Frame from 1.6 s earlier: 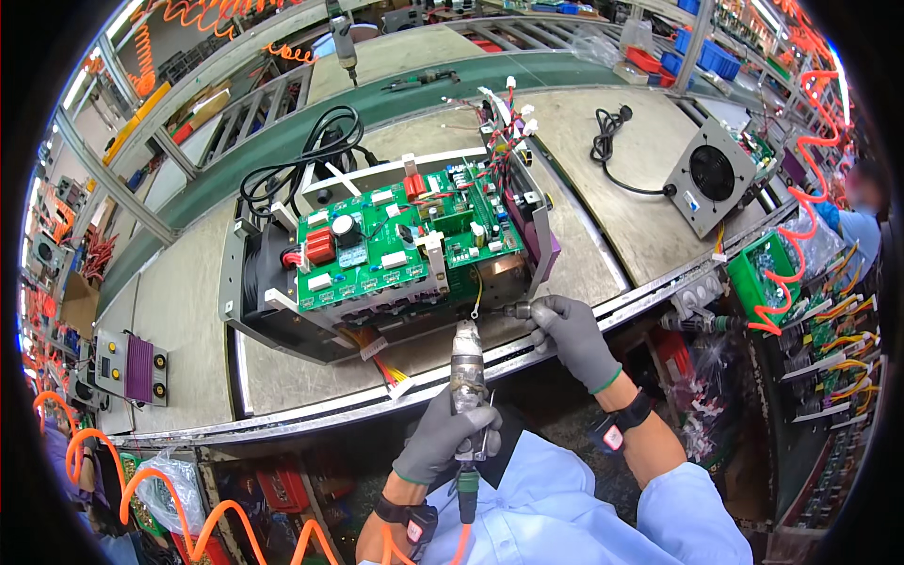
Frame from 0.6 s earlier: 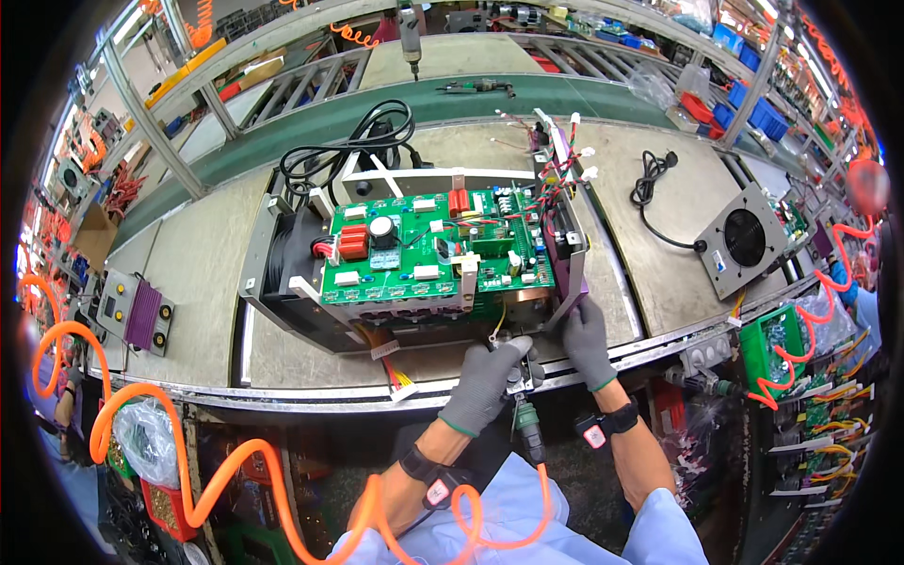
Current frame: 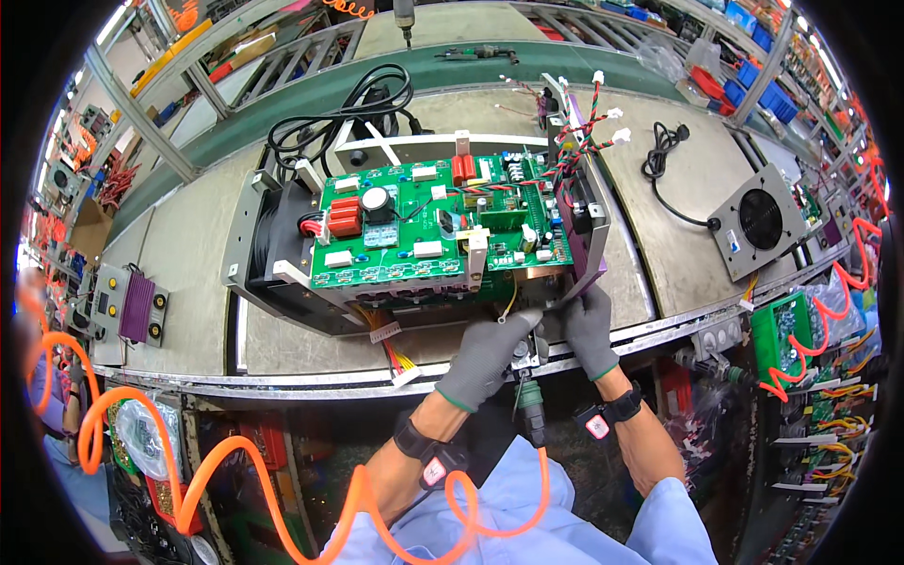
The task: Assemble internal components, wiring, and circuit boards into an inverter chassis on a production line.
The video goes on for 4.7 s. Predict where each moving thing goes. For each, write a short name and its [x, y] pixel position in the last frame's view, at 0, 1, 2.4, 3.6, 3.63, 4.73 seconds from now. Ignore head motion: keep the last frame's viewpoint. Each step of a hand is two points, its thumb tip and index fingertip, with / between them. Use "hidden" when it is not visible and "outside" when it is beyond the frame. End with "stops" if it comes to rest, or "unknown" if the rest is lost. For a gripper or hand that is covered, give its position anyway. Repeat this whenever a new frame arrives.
pneumatic screwdriver with orange hose: [527, 362] [457, 439] [167, 407] stops
inverter assembly with green circuit board: [421, 243] [441, 219] [477, 227] [477, 227] [477, 227] [647, 235]
grey chassis with zip tie and coiled cord: [438, 144] [438, 144] [438, 144] [438, 144] [438, 144] [629, 130]
beige pallet board: [424, 336] [424, 336] [424, 336] [424, 336] [424, 336] [564, 202]
left hand: [530, 316]/[536, 328] [511, 372]/[512, 373] [211, 377]/[221, 367] [237, 335]/[225, 324] [240, 335]/[228, 324] [571, 152]/[567, 127]
right hand: [574, 296]/[560, 280] [583, 285]/[576, 258] [614, 317]/[622, 288] [275, 394]/[284, 370] [280, 396]/[289, 370] [429, 388]/[418, 355]

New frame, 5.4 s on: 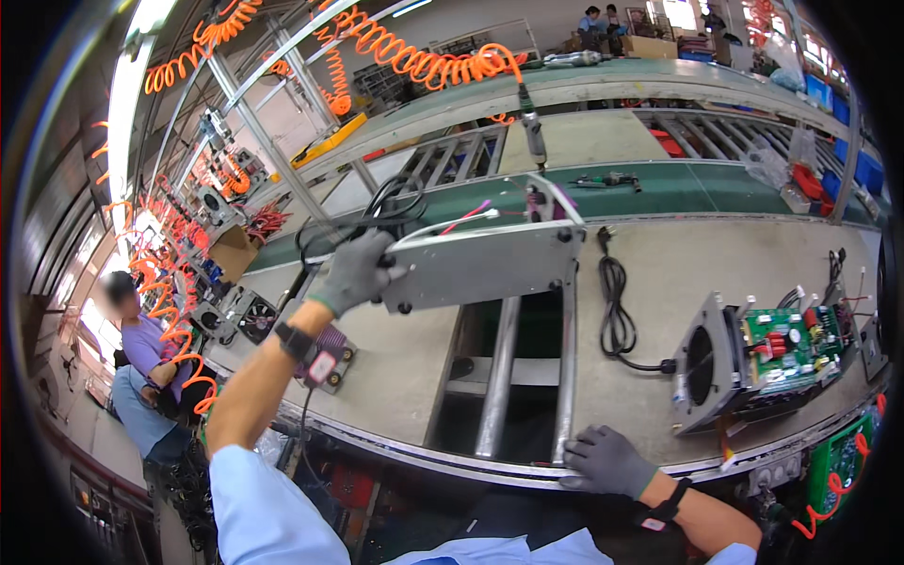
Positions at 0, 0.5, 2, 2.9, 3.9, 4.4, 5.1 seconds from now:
inverter assembly with green circuit board: [763, 360] [773, 356] [809, 349] [832, 341] stops
grey chassis with zip tie and coiled cord: [480, 266] [431, 329] [494, 324] [613, 299] [628, 267] [509, 254] [502, 250]
open chassis with fan and purple panel: [282, 339] [282, 339] [329, 355] [424, 378] [453, 395] [465, 411] [499, 398]
beige pallet board: [692, 325] [710, 313] [748, 295] [781, 297] stops
beige pallet board: [388, 360] [388, 360] [418, 366] [492, 347] [525, 331] [528, 348] [532, 337]
left hand: [404, 270]/[393, 252] [364, 346]/[353, 324] [508, 422]/[492, 392] [509, 473]/[509, 465] [459, 441]/[444, 434] [456, 453]/[453, 446] [508, 443]/[494, 436]
right hand: [565, 482]/[572, 459] [607, 401]/[610, 377] [728, 385]/[737, 348] [633, 333]/[636, 303] [618, 297]/[631, 263] [474, 261]/[485, 243] [642, 390]/[647, 381]

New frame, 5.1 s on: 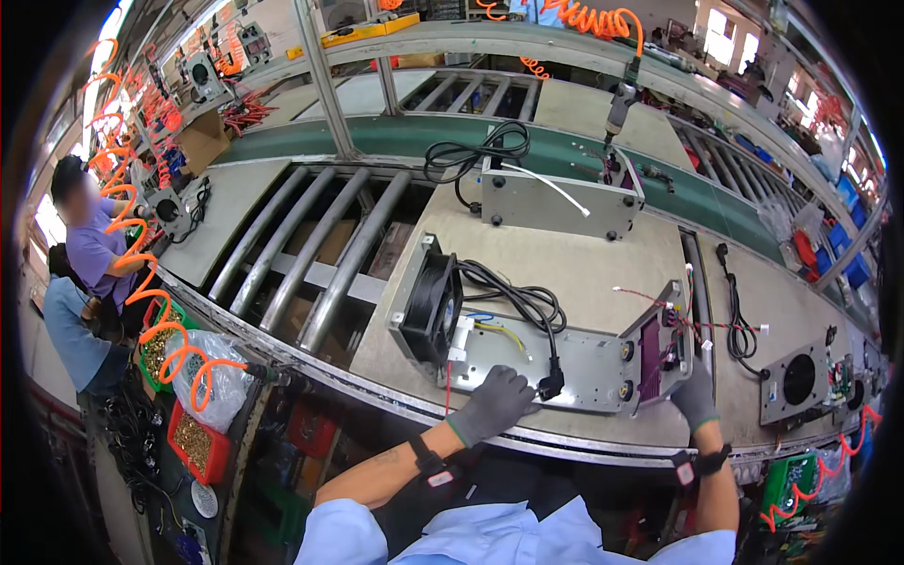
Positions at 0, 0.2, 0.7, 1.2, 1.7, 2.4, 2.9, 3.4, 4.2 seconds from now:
open chassis with fan and purple panel: [544, 360] [547, 361] [542, 356] [542, 356] [540, 357] [539, 342] [519, 363] [547, 369] [555, 359]
black power cord with plug: [523, 301] [523, 301] [524, 292] [514, 263] [497, 235] stops
small circuit board with blue capacitors: [192, 544] [192, 544] [192, 544] [192, 544] [192, 544] [192, 544] [190, 537] outside [575, 370]
left hand: [536, 408]/[523, 400] [542, 406]/[532, 395] [469, 433]/[458, 415] [464, 419]/[452, 401] [466, 419]/[454, 402] [247, 480]/[238, 477] [189, 533]/[175, 538] [179, 540]/[170, 539] [545, 352]/[531, 314]
right hand: [664, 376]/[668, 369] [603, 459]/[614, 459] [552, 313]/[556, 297] [540, 272]/[542, 265] [528, 313]/[531, 309] [546, 308]/[547, 284] [574, 377]/[571, 358] [580, 414]/[583, 394] [567, 418]/[573, 398]

